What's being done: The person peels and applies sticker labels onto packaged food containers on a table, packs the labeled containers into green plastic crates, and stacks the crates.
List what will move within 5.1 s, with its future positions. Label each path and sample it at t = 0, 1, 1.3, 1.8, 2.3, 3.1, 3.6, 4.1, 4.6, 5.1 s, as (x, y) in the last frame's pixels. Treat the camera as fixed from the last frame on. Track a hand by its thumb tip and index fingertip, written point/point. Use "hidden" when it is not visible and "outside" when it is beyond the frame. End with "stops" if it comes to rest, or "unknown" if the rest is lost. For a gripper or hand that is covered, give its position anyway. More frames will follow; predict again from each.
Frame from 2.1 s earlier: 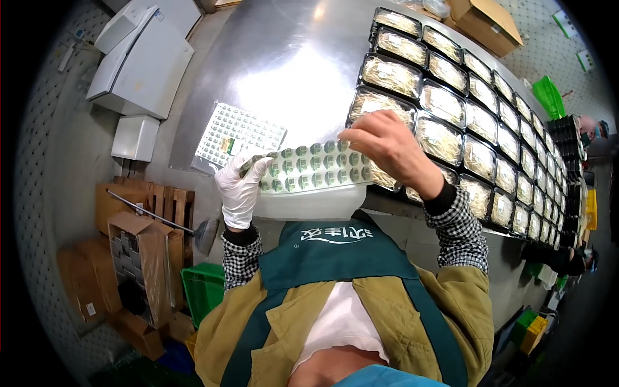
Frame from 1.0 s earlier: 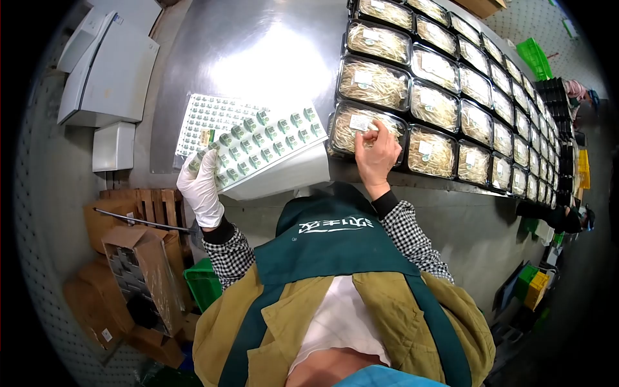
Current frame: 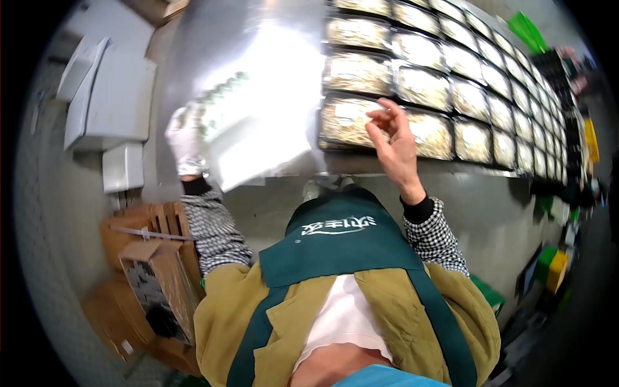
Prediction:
sheet of round green stickers: (247, 126) (258, 76) stops
black tray of sprouts: (358, 74) (358, 74) (358, 74) (332, 247) (399, 302) (446, 358) (440, 349) hidden hidden hidden
black tray of sprouts: (352, 122) (352, 122) (352, 122) (356, 267) (430, 285) (451, 332) (446, 329) hidden hidden hidden
black tray of sprouts: hidden hidden hidden hidden hidden (328, 227) (418, 346) (415, 344) hidden hidden
black tray of sprouts: hidden hidden hidden hidden hidden (358, 173) (430, 327) (426, 328) hidden hidden
left hand: (197, 104)/(197, 105) (321, 159)/(310, 157) (331, 79)/(311, 78) (320, 299)/(308, 303) (412, 315)/(408, 321) (462, 360)/(463, 359) (452, 348)/(453, 349) (440, 325)/(440, 323) (413, 263)/(396, 265) (404, 100)/(389, 97)
right hand: (368, 128)/(380, 104) (495, 196)/(492, 194) (500, 181)/(496, 178) (386, 19)/(387, 19) outside (333, 171)/(313, 163) (413, 345)/(409, 345) (428, 334)/(423, 334) (450, 48)/(446, 46) (429, 26)/(431, 30)

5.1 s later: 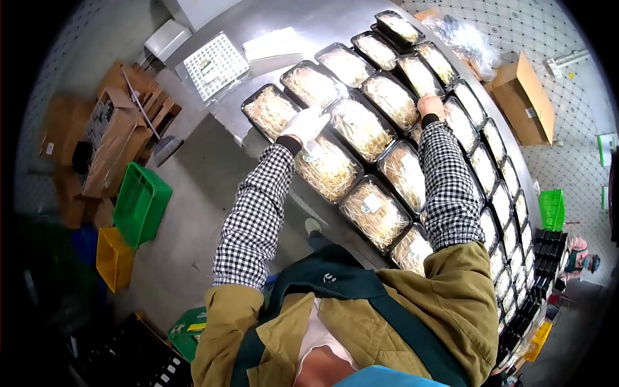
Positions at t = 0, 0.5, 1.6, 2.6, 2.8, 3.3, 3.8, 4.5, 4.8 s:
black tray of sprouts: (363, 126) (231, 165) outside hidden hidden hidden hidden hidden hidden
black tray of sprouts: (327, 166) (253, 225) outside hidden hidden hidden hidden hidden hidden
black tray of sprouts: hidden (398, 86) (213, 361) hidden hidden hidden hidden hidden hidden
black tray of sprouts: (406, 176) (406, 176) (406, 176) (406, 176) (406, 176) (401, 176) (199, 352) outside outside
black tray of sprouts: (375, 213) (375, 213) (375, 213) (375, 213) (375, 213) (376, 225) (240, 354) outside outside
black tray of sprouts: hidden hidden hidden hidden hidden hidden (278, 165) (214, 349) (214, 349)
black tray of sprouts: hidden hidden hidden hidden hidden hidden (330, 220) (243, 371) hidden
left hand: (327, 115)/(320, 109) (207, 196)/(201, 198) outside (203, 296)/(193, 295) (327, 194)/(319, 174) (377, 175)/(372, 169) (215, 375)/(214, 373) outside outside
right hand: (428, 94)/(430, 102) (418, 80)/(420, 73) (193, 363)/(197, 355) (472, 159)/(473, 157) (470, 151)/(471, 153) (461, 145)/(467, 145) (323, 189)/(338, 164) (217, 372)/(220, 365) outside/(242, 385)

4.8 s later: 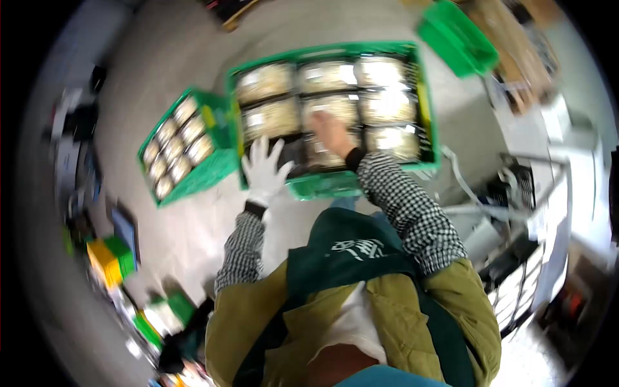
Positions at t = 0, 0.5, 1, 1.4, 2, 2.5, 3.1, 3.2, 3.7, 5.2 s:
black tray of sprouts: hidden hidden (526, 327) (526, 327) (526, 329) (512, 337) (517, 329) (530, 319) (505, 287) hidden
black tray of sprouts: hidden hidden (505, 340) (505, 340) (505, 340) (505, 340) (523, 335) (534, 332) (535, 253) hidden
black tray of sprouts: hidden hidden (479, 355) (479, 355) (479, 355) (479, 355) (477, 350) (481, 352) (537, 286) hidden
black tray of sprouts: hidden hidden (462, 371) (453, 370) (462, 372) (486, 351) (465, 344) (470, 345) (513, 308) hidden
left hand: (286, 164)/(279, 143) (330, 107)/(324, 92) (560, 223)/(567, 219) (546, 292)/(550, 289) (534, 313)/(535, 309) (521, 320)/(521, 320) (527, 328)/(527, 326) (535, 322)/(536, 320) (518, 236)/(515, 228) (417, 188)/(418, 175)
right hand: (313, 124)/(314, 124) (508, 307)/(512, 304) (460, 373)/(455, 377) (446, 377)/(447, 379) (459, 381)/(459, 381) (482, 361)/(483, 362) (462, 360)/(464, 361) (470, 361)/(472, 363) (536, 313)/(537, 312) (447, 362)/(447, 362)

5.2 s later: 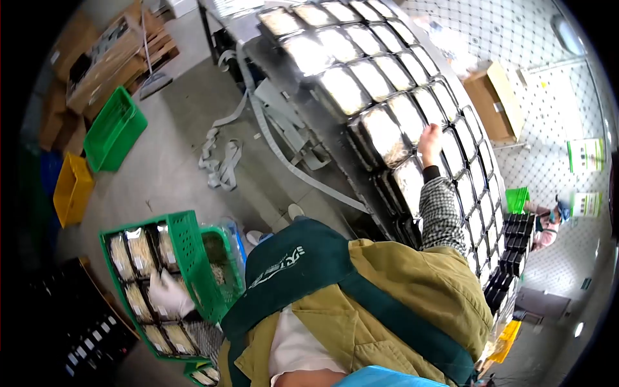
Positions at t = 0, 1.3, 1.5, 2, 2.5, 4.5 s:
green folding crate: (162, 285) (162, 285) (162, 285) (162, 285) (167, 288) outside
black tray of sprouts: hidden (187, 312) (184, 301) (184, 291) stops
black tray of sprouts: hidden (154, 248) (164, 256) (165, 242) stops
left hand: (165, 271)/(158, 269) (164, 345)/(166, 338) (166, 331)/(170, 329) (174, 329)/(166, 336) (188, 358)/(194, 357) outside
right hand: (424, 125)/(426, 124) (141, 228)/(148, 224) (149, 235)/(139, 225) (138, 234)/(131, 228) (129, 229)/(136, 219) outside/(206, 386)

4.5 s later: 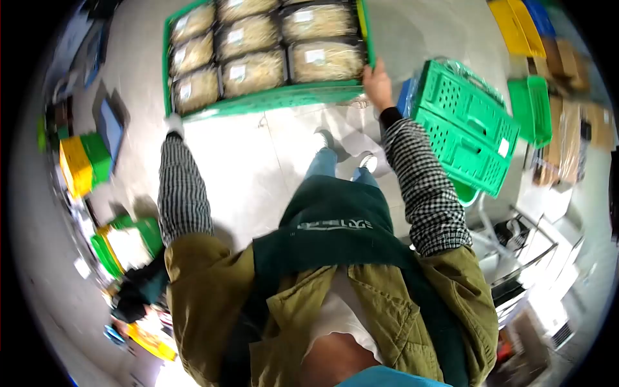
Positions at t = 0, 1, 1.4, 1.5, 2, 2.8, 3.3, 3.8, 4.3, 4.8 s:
green folding crate: (266, 50) (272, 34) stops
green folding crate: (466, 126) (480, 136) (502, 135) (512, 136) (475, 136) (479, 140) (473, 135) (479, 137) stops
left hand: (177, 122)/(174, 120) (449, 139)/(451, 131) (479, 142)/(473, 136) (489, 160)/(479, 157) (462, 140)/(452, 133) (462, 110)/(460, 94) (497, 154)/(500, 152) (510, 183)/(507, 178) (445, 350)/(447, 350) (443, 360)/(445, 360)
right hand: (366, 64)/(376, 55) (477, 138)/(478, 131) (517, 113)/(518, 111) (521, 107)/(523, 105) (481, 149)/(486, 152) (508, 225)/(507, 224) (437, 252)/(434, 252) (426, 299)/(424, 298) (285, 368)/(278, 367) outside

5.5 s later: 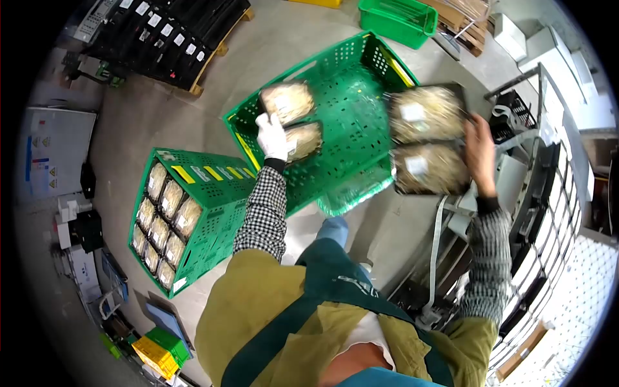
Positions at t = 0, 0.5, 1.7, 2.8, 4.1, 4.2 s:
black tray of sprouts: (287, 101) (278, 125) (273, 125) (273, 125) hidden hidden
black tray of sprouts: (427, 113) (316, 99) (316, 96) (316, 96) hidden hidden
black tray of sprouts: (430, 168) (338, 122) (340, 118) (340, 118) hidden hidden
black tray of sprouts: hidden hidden (498, 342) (296, 124) hidden hidden
black tray of sprouts: hidden hidden (476, 341) (324, 163) hidden hidden
black tray of sprouts: hidden hidden outside (359, 77) (359, 77) hidden
black tray of sprouts: hidden hidden outside (380, 105) (380, 105) hidden
left hand: (277, 116)/(269, 118) (287, 140)/(271, 130) (504, 333)/(506, 328) (275, 146)/(273, 149) (332, 121)/(331, 118) (424, 140)/(431, 129)
right hand: (471, 131)/(474, 121) (360, 104)/(363, 93) outside (352, 131)/(346, 119) (478, 241)/(478, 236) (489, 312)/(492, 310)

